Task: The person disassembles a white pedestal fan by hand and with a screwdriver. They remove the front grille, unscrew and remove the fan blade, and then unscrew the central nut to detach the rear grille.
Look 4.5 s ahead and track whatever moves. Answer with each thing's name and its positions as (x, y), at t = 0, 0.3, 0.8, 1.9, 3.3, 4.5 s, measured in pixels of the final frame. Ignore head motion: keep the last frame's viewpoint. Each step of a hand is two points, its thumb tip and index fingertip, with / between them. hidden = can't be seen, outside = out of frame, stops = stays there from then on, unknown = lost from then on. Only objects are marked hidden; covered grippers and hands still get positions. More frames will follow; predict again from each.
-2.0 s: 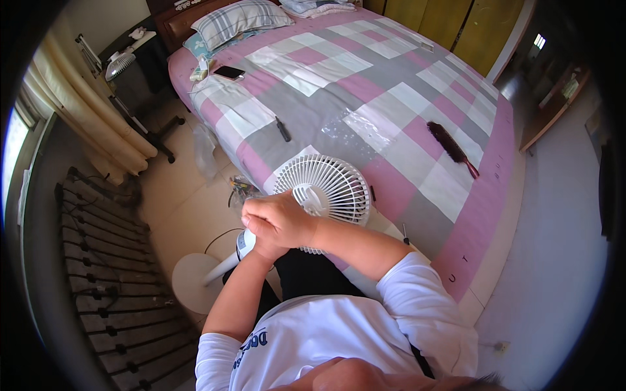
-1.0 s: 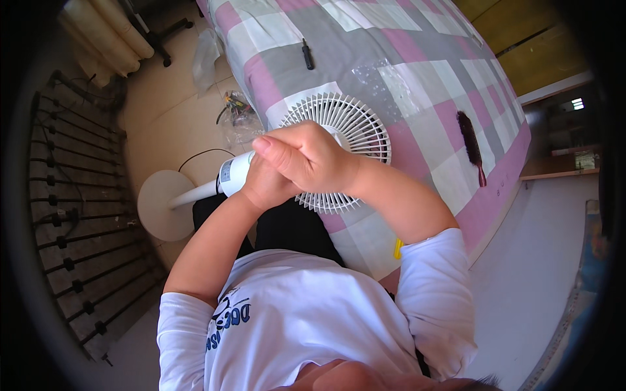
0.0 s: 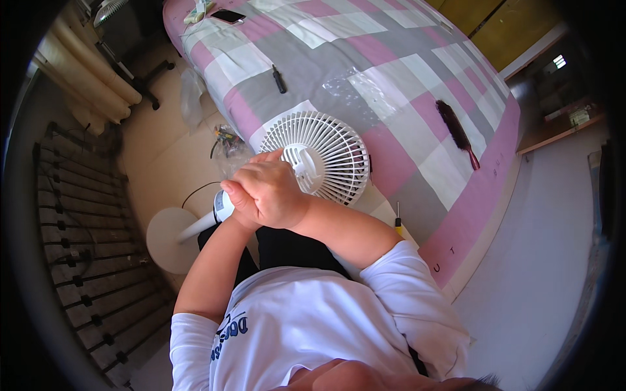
right hand: (223, 187)/(241, 189) (220, 185)/(239, 186) (225, 174)/(242, 177) (225, 169)/(258, 187) (228, 163)/(245, 178) (215, 151)/(234, 170)

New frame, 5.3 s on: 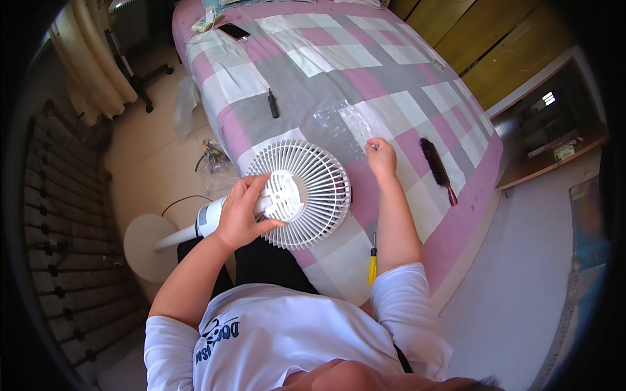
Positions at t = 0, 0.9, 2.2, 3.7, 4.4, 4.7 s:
clear purple-handled screwdriver: (375, 147) (377, 129) (320, 238) (366, 231) (321, 211) (314, 204)
left hand: (281, 227)/(267, 175) (286, 231)/(273, 178) (295, 239)/(295, 229) (299, 203)/(298, 194) (303, 200)/(303, 192) (306, 201)/(304, 191)
right hand: (366, 145)/(370, 142) (367, 128)/(368, 126) (303, 232)/(308, 231) (420, 214)/(391, 219) (329, 234)/(345, 216) (303, 221)/(326, 204)

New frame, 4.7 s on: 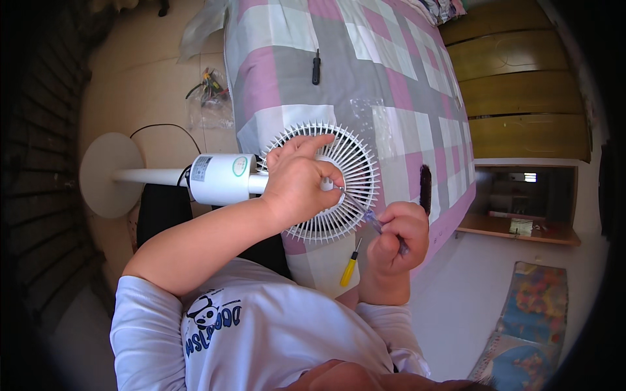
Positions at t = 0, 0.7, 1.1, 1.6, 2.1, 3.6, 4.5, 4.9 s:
clear purple-handled screwdriver: (378, 224) (367, 187) (369, 194) (368, 181) (364, 171) (401, 219) (399, 215) (395, 216)
left hand: (332, 196)/(336, 185) (335, 193)/(337, 184) (322, 203)/(330, 180) (330, 190)/(334, 180) (337, 180)/(344, 157) (332, 182)/(332, 182) (331, 172)/(335, 172) (336, 178)/(335, 175)
right hand: (366, 241)/(383, 224) (331, 177)/(364, 178) (331, 182)/(361, 184) (332, 169)/(358, 171) (326, 160)/(354, 164) (427, 200)/(423, 209) (422, 197)/(420, 205) (421, 200)/(418, 208)

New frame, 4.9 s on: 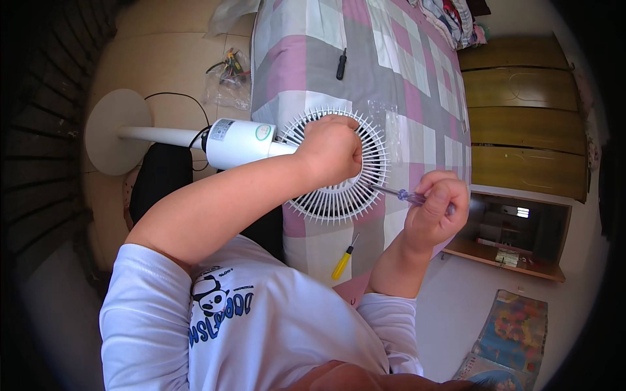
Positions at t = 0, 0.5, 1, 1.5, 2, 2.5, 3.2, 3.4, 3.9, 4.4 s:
clear purple-handled screwdriver: (409, 196) (392, 182) (391, 173) (389, 171) (389, 162) (389, 168) (384, 176) (379, 177) (380, 180) (383, 174)
left hand: (350, 164)/(349, 161) (351, 169)/(347, 154) (350, 165)/(348, 154) (350, 164)/(349, 155) (350, 164)/(349, 155) (351, 165)/(349, 155) (345, 180)/(352, 162) (346, 184)/(354, 166) (350, 175)/(354, 167) (331, 162)/(342, 148)
right hand: (435, 183)/(430, 192) (385, 165)/(399, 174) (360, 154)/(383, 163) (359, 152)/(382, 161) (359, 141)/(381, 156) (362, 145)/(383, 160) (365, 153)/(381, 165) (365, 155)/(382, 169) (372, 159)/(386, 171) (372, 148)/(388, 164)

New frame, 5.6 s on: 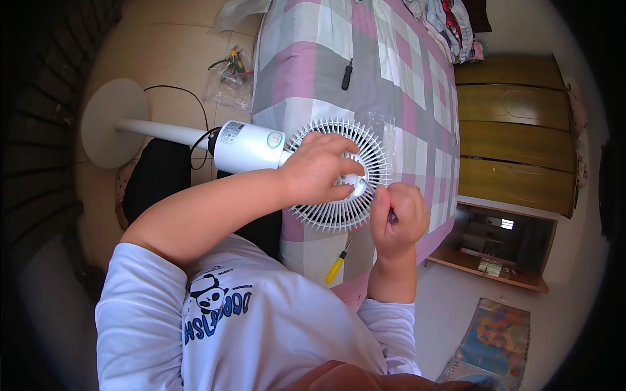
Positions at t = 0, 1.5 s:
clear purple-handled screwdriver: (386, 210) (411, 238)
right hand: (371, 187)/(385, 194) (433, 249)/(422, 245)

